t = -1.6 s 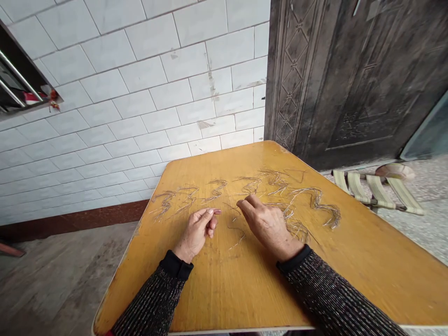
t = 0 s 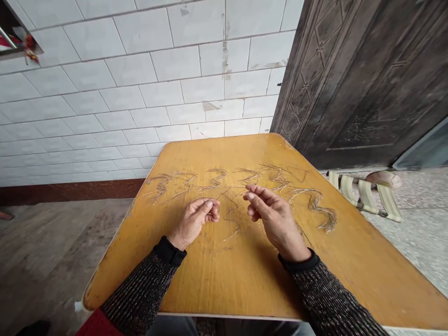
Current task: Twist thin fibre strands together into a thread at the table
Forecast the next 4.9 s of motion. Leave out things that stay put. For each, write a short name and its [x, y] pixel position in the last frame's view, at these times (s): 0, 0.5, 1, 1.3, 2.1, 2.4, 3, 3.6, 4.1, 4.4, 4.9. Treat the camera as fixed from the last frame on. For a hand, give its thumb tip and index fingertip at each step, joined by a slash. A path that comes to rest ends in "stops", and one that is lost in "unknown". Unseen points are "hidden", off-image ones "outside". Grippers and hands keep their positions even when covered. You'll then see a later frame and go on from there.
thin brown fibre strand: [234, 197] [227, 208] [225, 204] [232, 201] [242, 201] [235, 206] [233, 212] [231, 218] [230, 220] [233, 220] [239, 221]
left hand: [212, 203]/[218, 206] [217, 209]/[223, 215] [214, 210]/[220, 211] [208, 204]/[209, 204] [195, 208]/[203, 209] [219, 220]/[221, 209] [216, 209]/[217, 213] [210, 202]/[209, 202] [207, 201]/[203, 201] [209, 202]/[206, 201] [210, 205]/[207, 204]
right hand: [250, 193]/[247, 189] [236, 205]/[231, 198] [245, 196]/[237, 195] [254, 190]/[247, 188] [262, 187]/[255, 182] [249, 192]/[243, 189] [246, 193]/[237, 191] [254, 192]/[246, 189] [255, 197]/[246, 194] [255, 195]/[248, 191] [264, 193]/[257, 188]

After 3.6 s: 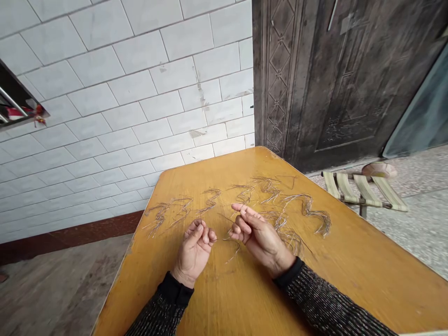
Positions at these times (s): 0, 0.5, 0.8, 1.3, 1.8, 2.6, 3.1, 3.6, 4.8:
thin brown fibre strand: [224, 240] [222, 242] [226, 241] [231, 241] [229, 239] [230, 236] [231, 239] [234, 239] [222, 233]
left hand: [204, 227]/[203, 226] [199, 226]/[197, 226] [202, 226]/[200, 226] [202, 229]/[201, 229] [196, 227]/[195, 227] [197, 227]/[195, 227] [196, 232]/[196, 234] [196, 236]/[195, 237] [193, 223]/[193, 222]
right hand: [240, 210]/[234, 208] [240, 215]/[233, 213] [242, 213]/[235, 210] [250, 209]/[243, 206] [253, 206]/[247, 202] [255, 204]/[251, 198] [259, 203]/[250, 194] [259, 201]/[250, 199] [240, 213]/[238, 213]

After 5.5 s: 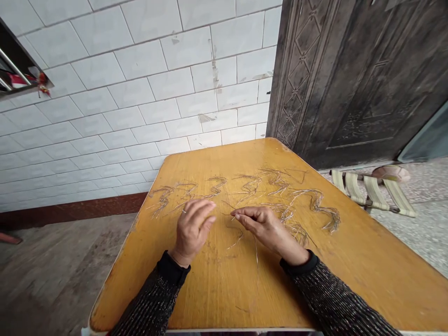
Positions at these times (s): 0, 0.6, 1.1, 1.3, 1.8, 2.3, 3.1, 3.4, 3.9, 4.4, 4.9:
thin brown fibre strand: [242, 220] [229, 220] [231, 220] [230, 218] [231, 216] [231, 214] [225, 218] [221, 219] [220, 224] [225, 223] [229, 211]
left hand: [214, 218]/[216, 207] [218, 224]/[226, 215] [220, 224]/[227, 223] [217, 225]/[224, 224] [215, 224]/[217, 232] [209, 217]/[206, 224] [216, 216]/[219, 221] [212, 215]/[216, 221] [213, 219]/[216, 225] [219, 218]/[221, 218] [216, 215]/[217, 214]
right hand: [235, 216]/[230, 223] [230, 222]/[230, 227] [236, 220]/[233, 226] [237, 219]/[235, 224] [240, 217]/[237, 222] [240, 216]/[238, 222] [231, 223]/[229, 225] [228, 229]/[225, 229] [226, 234]/[223, 236] [224, 224]/[230, 233] [231, 215]/[235, 224]

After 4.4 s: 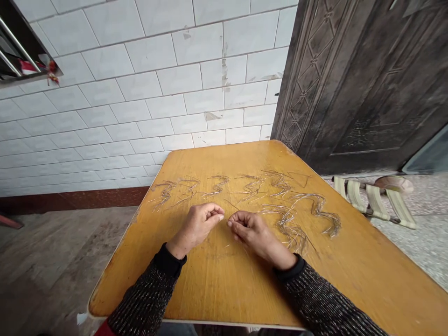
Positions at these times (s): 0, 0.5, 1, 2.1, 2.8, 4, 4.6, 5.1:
thin brown fibre strand: [227, 220] [232, 209] [228, 216] [237, 219] [232, 219] stops
left hand: [222, 215]/[223, 215] [219, 211]/[219, 210] [220, 211]/[220, 216] [233, 220]/[235, 232] [224, 221]/[219, 223] [211, 209]/[210, 211] [219, 212]/[219, 211] [223, 216]/[223, 215]
right hand: [227, 221]/[232, 230] [234, 212]/[237, 221] [229, 220]/[236, 225] [240, 207]/[242, 215] [236, 212]/[236, 221] [232, 223]/[229, 228] [232, 216]/[236, 225] [233, 223]/[232, 228]

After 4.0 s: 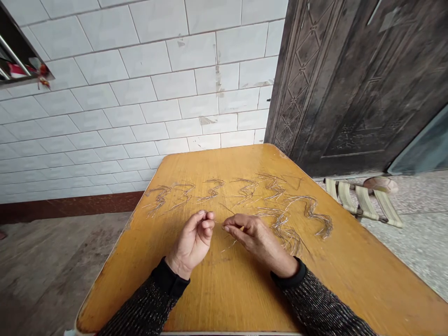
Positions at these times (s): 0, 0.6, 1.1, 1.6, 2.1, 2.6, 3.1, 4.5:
thin brown fibre strand: [221, 225] [224, 220] [224, 223] [230, 233] [229, 236] [239, 239] [237, 240] [222, 225]
left hand: [206, 214]/[205, 216] [214, 217]/[214, 216] [218, 221]/[218, 219] [227, 239]/[227, 245] [226, 243]/[225, 251] [231, 246]/[234, 254] [231, 243]/[231, 249] [215, 221]/[218, 218]
right hand: [227, 228]/[224, 233] [226, 221]/[231, 230] [228, 228]/[227, 233] [228, 223]/[229, 223] [226, 231]/[225, 226] [240, 214]/[234, 215] [241, 220]/[230, 215] [224, 229]/[223, 232]

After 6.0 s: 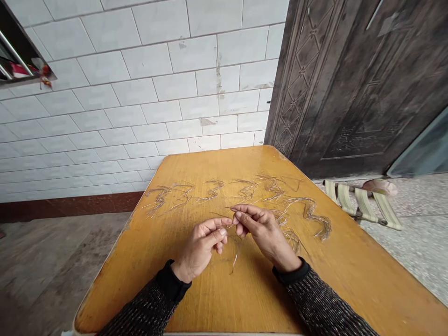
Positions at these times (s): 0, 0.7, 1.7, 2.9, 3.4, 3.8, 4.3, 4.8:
thin brown fibre strand: [233, 223] [223, 217] [220, 221] [220, 219] [219, 223] [224, 229] stops
left hand: [226, 231]/[231, 225] [215, 225]/[217, 215] [215, 220]/[213, 213] [211, 214]/[215, 217] [208, 218]/[213, 219] [224, 241]/[225, 235] [222, 230]/[221, 234] [226, 242]/[223, 246]
right hand: [235, 213]/[230, 212] [228, 222]/[228, 205] [222, 227]/[220, 231] [224, 222]/[225, 229] [228, 219]/[226, 220] [230, 215]/[228, 215] [227, 218]/[225, 220] [228, 216]/[229, 232]

